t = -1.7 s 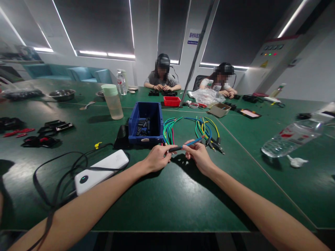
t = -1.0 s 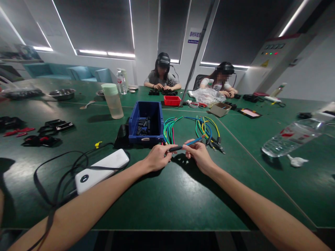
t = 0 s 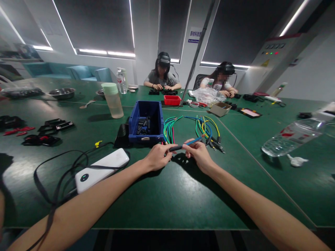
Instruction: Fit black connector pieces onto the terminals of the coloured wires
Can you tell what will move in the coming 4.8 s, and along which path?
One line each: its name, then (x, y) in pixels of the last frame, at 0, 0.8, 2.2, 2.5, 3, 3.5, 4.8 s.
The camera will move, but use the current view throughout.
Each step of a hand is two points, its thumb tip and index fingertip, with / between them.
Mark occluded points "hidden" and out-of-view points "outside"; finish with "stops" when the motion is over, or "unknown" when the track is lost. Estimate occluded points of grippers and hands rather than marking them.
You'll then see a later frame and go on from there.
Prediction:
left hand: (172, 154)/(179, 147) (172, 154)/(179, 148) (172, 155)/(179, 149) (173, 156)/(179, 150) (173, 156)/(179, 150) (174, 155)/(179, 150) (177, 158)/(178, 158)

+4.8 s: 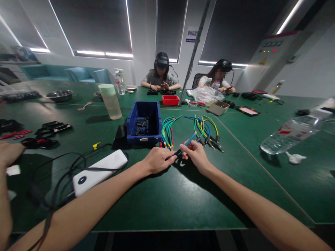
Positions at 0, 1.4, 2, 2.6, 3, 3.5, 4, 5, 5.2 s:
blue wire: (197, 128) (195, 123) (196, 122) (201, 122) stops
black connector sleeve: (177, 153) hidden (196, 140) stops
left hand: (176, 158)/(177, 158) (170, 150)/(171, 152) (162, 142)/(163, 143) (159, 140)/(158, 134) (163, 140)/(157, 138) (163, 139)/(153, 139) (163, 139)/(152, 140) (163, 140)/(155, 139) (164, 140)/(156, 139)
right hand: (180, 146)/(183, 148) (193, 137)/(194, 141) (196, 137)/(199, 141) (203, 135)/(206, 138) (204, 135)/(208, 138) (205, 135)/(208, 138) (206, 135)/(208, 138) (204, 132)/(207, 134) (204, 132)/(206, 134)

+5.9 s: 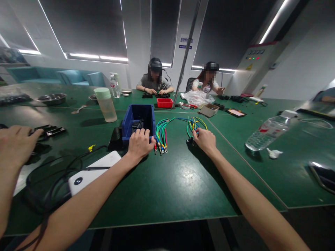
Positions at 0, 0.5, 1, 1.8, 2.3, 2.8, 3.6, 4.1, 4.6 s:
yellow-green wire: hidden hidden hidden hidden (159, 130) (164, 131) (167, 131) stops
left hand: (153, 139)/(153, 134) (148, 140)/(153, 136) (160, 147)/(166, 146) (169, 161)/(171, 158) stops
right hand: (194, 131)/(196, 134) (191, 133)/(193, 135) (187, 135)/(189, 137) (170, 144)/(173, 148) (167, 147)/(170, 147) (172, 147)/(173, 151) (170, 148)/(170, 148) (171, 147)/(175, 148) (170, 149)/(170, 149)

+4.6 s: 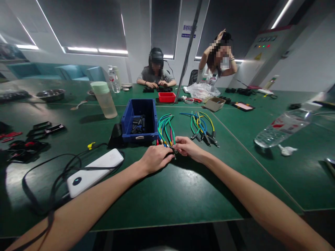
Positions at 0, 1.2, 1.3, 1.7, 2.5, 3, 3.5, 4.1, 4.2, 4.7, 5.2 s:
yellow-green wire: (170, 128) (171, 126) (171, 126) (174, 126) (173, 125) (170, 127) (170, 127) (181, 125) (183, 123) (191, 116) (196, 112)
left hand: (173, 157)/(173, 155) (173, 157)/(173, 154) (173, 157)/(173, 154) (173, 156)/(172, 154) (172, 156)/(171, 155) (173, 157)/(172, 155) (173, 157)/(172, 155) (171, 152)/(170, 151) (170, 150)/(169, 150) stops
right hand: (174, 147)/(174, 146) (172, 144)/(175, 146) (172, 144)/(175, 147) (172, 144)/(172, 144) (172, 145)/(172, 145) (170, 146)/(171, 147) (170, 146)/(170, 146) (173, 141)/(173, 140) (173, 141)/(174, 139) stops

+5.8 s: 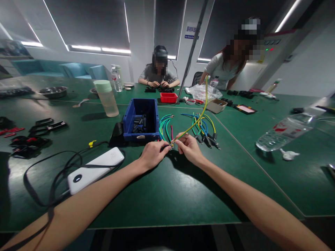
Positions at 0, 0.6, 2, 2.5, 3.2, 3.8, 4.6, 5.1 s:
yellow-green wire: (203, 112) (202, 112) (189, 118) (183, 125) (194, 122) (198, 121) (206, 125) (211, 127)

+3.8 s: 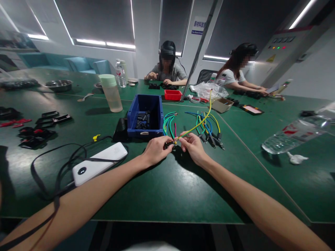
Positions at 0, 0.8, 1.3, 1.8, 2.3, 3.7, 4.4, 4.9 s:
yellow-green wire: (204, 119) (212, 123) (218, 126) (213, 123) (211, 125) (215, 124) (216, 125) (211, 125)
black connector sleeve: (168, 144) (168, 143) (168, 142) (168, 143) (169, 144) (173, 140) stops
right hand: (180, 138)/(181, 135) (180, 139)/(181, 137) (178, 139)/(179, 138) (178, 140)/(178, 139) (176, 141)/(176, 140) (179, 139)/(179, 137) stops

